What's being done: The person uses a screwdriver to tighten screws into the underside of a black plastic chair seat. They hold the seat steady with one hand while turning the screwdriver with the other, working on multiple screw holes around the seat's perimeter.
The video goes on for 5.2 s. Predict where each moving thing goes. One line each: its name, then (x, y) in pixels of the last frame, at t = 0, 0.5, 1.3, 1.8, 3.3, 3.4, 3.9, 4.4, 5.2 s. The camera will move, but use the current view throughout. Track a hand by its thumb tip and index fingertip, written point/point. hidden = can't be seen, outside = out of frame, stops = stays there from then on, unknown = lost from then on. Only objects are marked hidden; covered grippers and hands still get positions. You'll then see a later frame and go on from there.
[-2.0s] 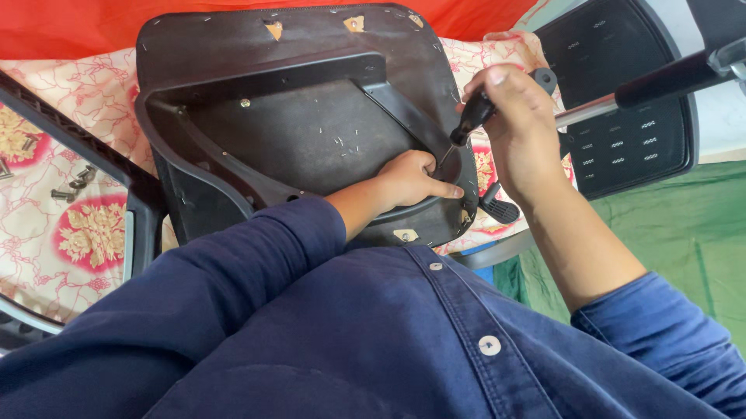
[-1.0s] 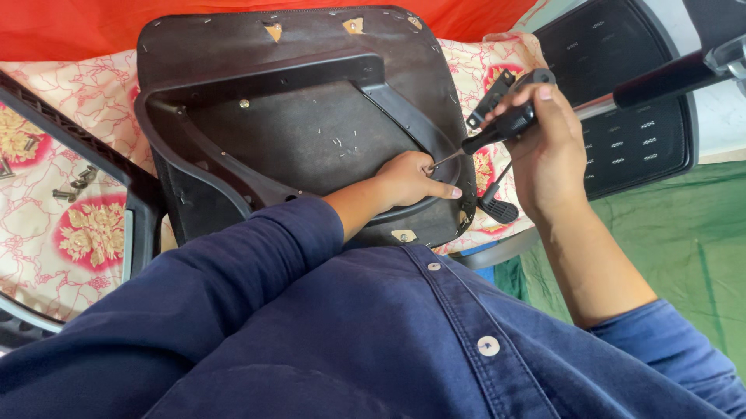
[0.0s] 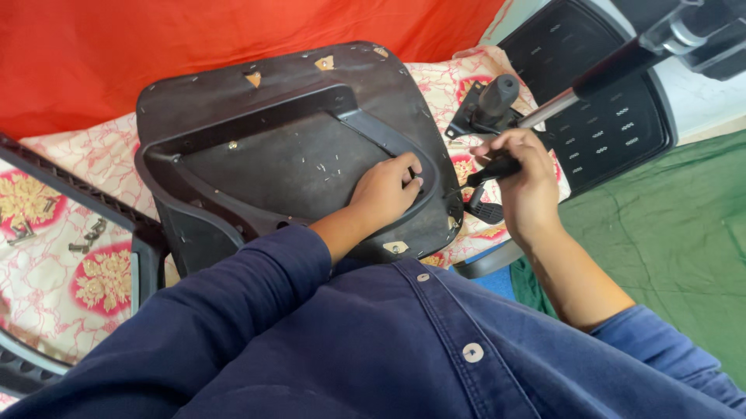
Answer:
black-handled screwdriver: (487, 173) (490, 175) (493, 177) (503, 175) (455, 181) (451, 182) (449, 168) (402, 153) (328, 180)
black plastic loop armrest: (261, 219) (262, 214) (264, 210) (265, 211) (229, 220) (223, 221) (221, 226) (217, 228) (213, 227)
left hand: (418, 182)/(414, 171) (418, 178)/(417, 167) (420, 175)/(424, 172) (418, 175)/(417, 177) (344, 235)/(315, 225) (350, 243)/(314, 220) (347, 245)/(312, 228) (347, 247)/(316, 233) (342, 249)/(311, 232)
right hand: (518, 141)/(501, 145) (515, 146)/(500, 157) (517, 152)/(499, 162) (531, 149)/(511, 158) (475, 158)/(463, 169) (474, 155)/(464, 169) (476, 134)/(466, 142) (421, 113)/(417, 137) (332, 132)/(341, 165)

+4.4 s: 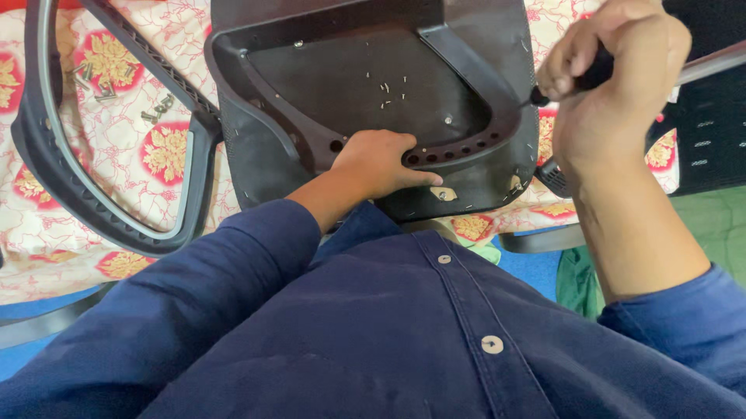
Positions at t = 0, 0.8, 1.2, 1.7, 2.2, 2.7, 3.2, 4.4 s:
black-handled screwdriver: (565, 84) (459, 100) (444, 107) (434, 92) (417, 92) (430, 97) stops
right hand: (620, 31)/(597, 64) (488, 39)/(481, 84) (456, 58)/(458, 99) (437, 38)/(444, 47) (429, 28)/(404, 64) (443, 16)/(422, 74) (442, 32)/(427, 70) (456, 30)/(433, 54)

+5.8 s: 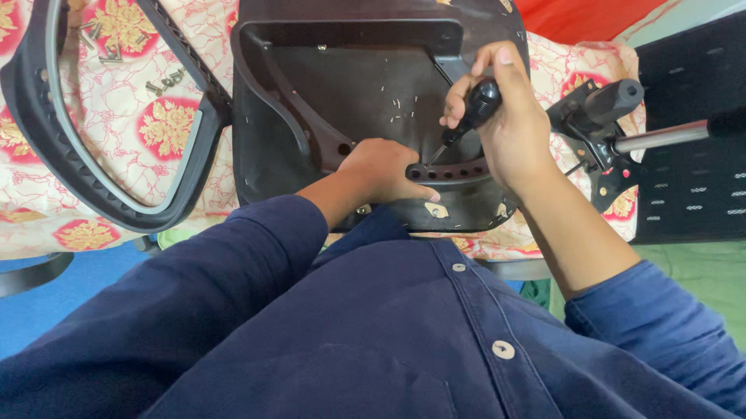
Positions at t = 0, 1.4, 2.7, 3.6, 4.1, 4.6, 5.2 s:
black-handled screwdriver: (469, 118) (474, 121) (486, 119) (458, 137) (472, 137) stops
left hand: (433, 203)/(405, 176) (454, 209)/(416, 180) (460, 211)/(417, 178) (461, 207)/(417, 181) (445, 207)/(413, 178) (447, 206)/(416, 186) (446, 204)/(427, 144)
right hand: (504, 49)/(475, 70) (494, 55)/(472, 82) (502, 59)/(484, 83) (456, 96)/(442, 123) (472, 86)/(460, 107) (472, 80)/(466, 94) (471, 89)/(469, 97)

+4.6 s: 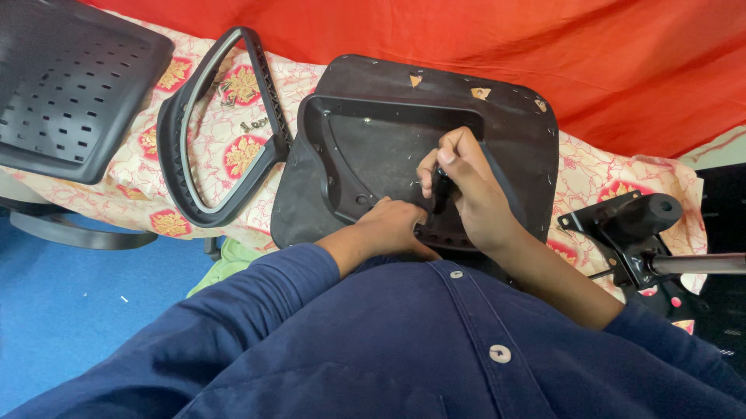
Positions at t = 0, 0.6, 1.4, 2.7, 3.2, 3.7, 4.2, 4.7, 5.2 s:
black-handled screwdriver: (442, 191) (439, 191) (433, 190) (446, 187) (456, 191) (443, 188) (494, 188) (478, 184) (457, 178)
left hand: (436, 263)/(414, 241) (436, 262)/(431, 206) (434, 261)/(424, 216) (436, 261)/(423, 220) (440, 261)/(432, 221) stops
right hand: (442, 150)/(441, 160) (439, 156)/(441, 163) (422, 170)/(428, 166) (446, 157)/(447, 159) (467, 153)/(462, 162) (450, 166)/(436, 174) (545, 151)/(516, 159) (527, 145)/(498, 160) (492, 130)/(471, 148)

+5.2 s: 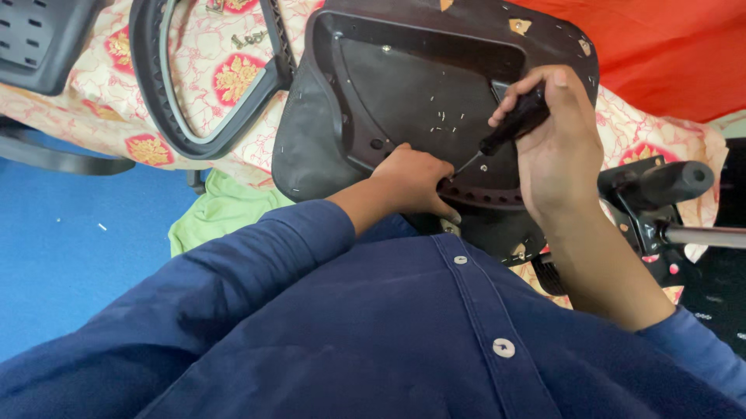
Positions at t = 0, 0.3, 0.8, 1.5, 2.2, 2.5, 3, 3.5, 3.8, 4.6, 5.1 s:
right hand: (563, 79)/(527, 99) (549, 78)/(515, 92) (549, 76)/(512, 94) (563, 78)/(522, 105) (561, 78)/(518, 105) (554, 77)/(510, 103) (552, 77)/(511, 101) (520, 80)/(513, 95) (515, 79)/(518, 96) (551, 71)/(520, 97) (528, 84)/(498, 100)

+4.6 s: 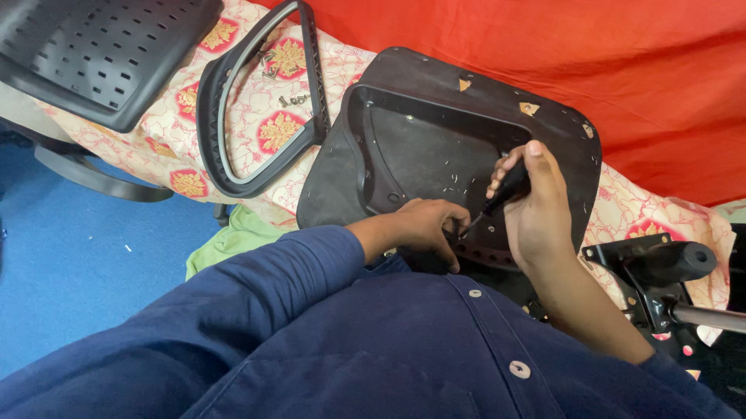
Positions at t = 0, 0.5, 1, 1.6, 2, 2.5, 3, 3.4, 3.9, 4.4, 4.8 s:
black-handled screwdriver: (501, 196) (490, 198) (523, 192) (506, 194) (505, 193) (487, 199) (483, 196) (486, 195) (479, 197) (492, 197) (509, 197)
right hand: (538, 145)/(513, 164) (520, 154)/(496, 165) (580, 145)/(542, 161) (557, 141)/(521, 163) (556, 141)/(521, 162) (504, 154)/(498, 165) (497, 147)/(498, 160) (486, 147)/(508, 163) (502, 164)/(495, 163) (529, 154)/(499, 164) (543, 158)/(527, 171)

